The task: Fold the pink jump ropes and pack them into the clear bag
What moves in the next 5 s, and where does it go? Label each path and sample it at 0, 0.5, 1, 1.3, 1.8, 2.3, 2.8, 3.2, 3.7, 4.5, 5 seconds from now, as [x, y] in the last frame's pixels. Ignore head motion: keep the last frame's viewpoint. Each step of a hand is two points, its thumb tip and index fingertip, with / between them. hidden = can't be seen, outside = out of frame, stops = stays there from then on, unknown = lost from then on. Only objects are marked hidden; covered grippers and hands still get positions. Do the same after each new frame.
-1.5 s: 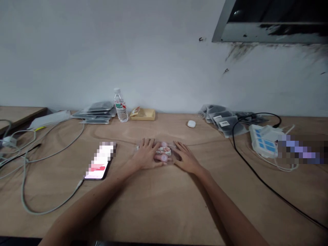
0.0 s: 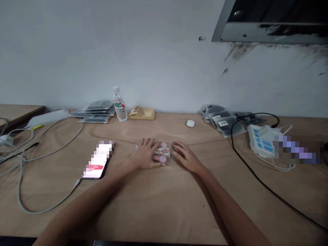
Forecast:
clear plastic bag: [156, 153] [156, 152] [156, 152] [156, 152] [157, 151] [160, 153] [163, 154] stops
left hand: [164, 165]/[162, 146] [164, 163]/[161, 144] [165, 165]/[162, 145] [164, 164]/[160, 145] [160, 155]/[159, 143] [151, 148]/[156, 142] [152, 151]/[154, 143] [153, 150]/[155, 140] [152, 147]/[154, 141] [152, 154]/[156, 146] [152, 152]/[156, 146]
right hand: [174, 153]/[170, 146] [173, 153]/[173, 142] [172, 160]/[168, 145] [168, 166]/[169, 144] [169, 162]/[169, 144] [175, 152]/[173, 144] [176, 152]/[173, 142] [175, 152]/[173, 142] [177, 154]/[175, 144] stops

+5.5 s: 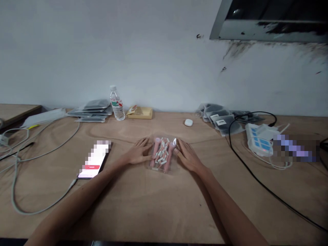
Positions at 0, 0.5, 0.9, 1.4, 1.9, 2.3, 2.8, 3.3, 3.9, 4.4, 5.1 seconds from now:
pink beaded jump rope: [162, 154] [151, 146] [153, 148] [153, 148] [154, 149] [154, 150] [160, 153] [161, 153] [164, 152] [168, 150] [168, 150]
clear plastic bag: [162, 155] [152, 148] [152, 148] [152, 148] [152, 149] [153, 150] [155, 154] [155, 154] [155, 151] [152, 149] [150, 148]
left hand: [154, 158]/[155, 143] [145, 139]/[147, 137] [156, 156]/[157, 141] [158, 158]/[157, 140] [157, 159]/[158, 142] [157, 160]/[158, 142] [164, 166]/[162, 146] [162, 166]/[162, 145] [158, 164]/[160, 144] [155, 161]/[156, 142] [154, 159]/[154, 140]
right hand: [175, 150]/[176, 138] [173, 152]/[170, 146] [168, 157]/[167, 154] [167, 161]/[166, 146] [167, 162]/[166, 146] [171, 154]/[168, 147] [170, 156]/[169, 151] [171, 155]/[170, 153] [177, 150]/[176, 151] [180, 150]/[179, 144] [173, 157]/[170, 144]

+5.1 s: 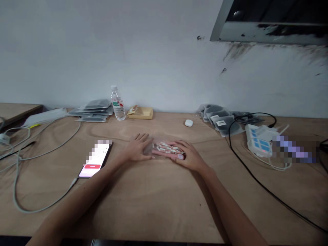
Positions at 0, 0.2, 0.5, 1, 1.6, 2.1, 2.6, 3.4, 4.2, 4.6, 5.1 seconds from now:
pink beaded jump rope: [169, 150] [171, 150] [168, 151] [173, 145] [160, 152] [162, 153] [160, 153] [161, 153] [155, 145] [156, 153] [157, 154]
clear plastic bag: [151, 148] [150, 146] [150, 147] [145, 137] [147, 129] stops
left hand: [154, 159]/[154, 140] [152, 156]/[152, 137] [151, 158]/[152, 139] [147, 145]/[147, 143] [146, 139]/[146, 131] [162, 162]/[166, 146] [156, 161]/[160, 148] [160, 163]/[162, 146] [162, 148]/[161, 146] [161, 151]/[167, 154] [162, 157]/[166, 158]
right hand: [173, 157]/[170, 144] [175, 156]/[172, 143] [170, 158]/[168, 143] [175, 150]/[177, 140] [164, 160]/[161, 147] [166, 157]/[163, 144] [167, 160]/[166, 144] [167, 159]/[165, 144] [177, 143]/[166, 140] [163, 130]/[145, 138] [165, 135]/[149, 134]

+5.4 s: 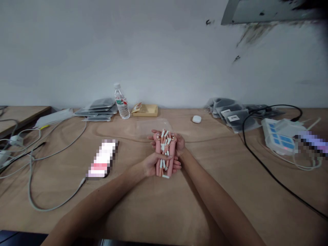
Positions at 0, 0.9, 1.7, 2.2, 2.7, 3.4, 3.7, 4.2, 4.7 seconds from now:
pink beaded jump rope: [165, 154] [164, 154] [163, 154] [160, 143] [164, 150] [167, 150] [169, 151] stops
left hand: [172, 158]/[177, 158] [170, 157]/[175, 159] [170, 158]/[174, 159] [164, 147]/[164, 147] [168, 158]/[163, 144] [165, 157]/[162, 143] [165, 157]/[163, 144] [167, 158]/[165, 145] [157, 144]/[153, 131]

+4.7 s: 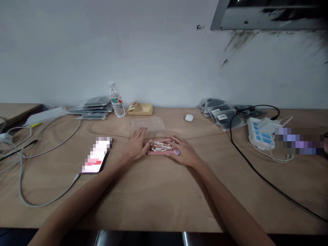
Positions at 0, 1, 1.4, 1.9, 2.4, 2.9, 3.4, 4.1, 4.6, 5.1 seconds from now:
pink beaded jump rope: [163, 147] [170, 148] [166, 153] [167, 151] [170, 148] [171, 145] [170, 147] [167, 148] [162, 148] [164, 148]
clear plastic bag: [148, 125] [140, 134] [139, 136] [140, 139] [142, 140] [144, 142] [146, 142] [149, 146] [151, 146] [153, 147]
left hand: [150, 141]/[147, 128] [148, 138]/[142, 128] [150, 145]/[142, 129] [150, 147]/[144, 130] [149, 149]/[144, 130] [147, 155]/[148, 134] [147, 152]/[148, 133] [154, 159]/[153, 137] [160, 159]/[156, 138] [158, 159]/[155, 138]
right hand: [167, 154]/[165, 141] [172, 156]/[172, 144] [169, 159]/[169, 149] [169, 157]/[172, 148] [172, 154]/[175, 145] [173, 151]/[176, 142] [171, 155]/[168, 140] [170, 155]/[167, 140] [172, 143]/[169, 133] [176, 158]/[172, 141]

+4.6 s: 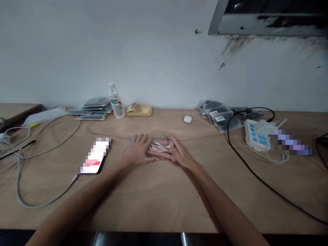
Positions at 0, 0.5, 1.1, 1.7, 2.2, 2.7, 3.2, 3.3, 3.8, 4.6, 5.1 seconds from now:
pink beaded jump rope: [161, 149] [163, 150] [162, 151] [158, 153] [154, 150] [154, 150] [154, 150] [154, 150] [153, 149] [153, 149] [151, 147]
right hand: [170, 144]/[167, 135] [175, 159]/[171, 142] [172, 161]/[168, 141] [167, 163]/[164, 144] [160, 159]/[161, 142] [167, 154]/[170, 140] [168, 154]/[165, 145] [168, 153]/[164, 146] [169, 148]/[166, 139] [166, 150]/[165, 139] [169, 147]/[168, 139]

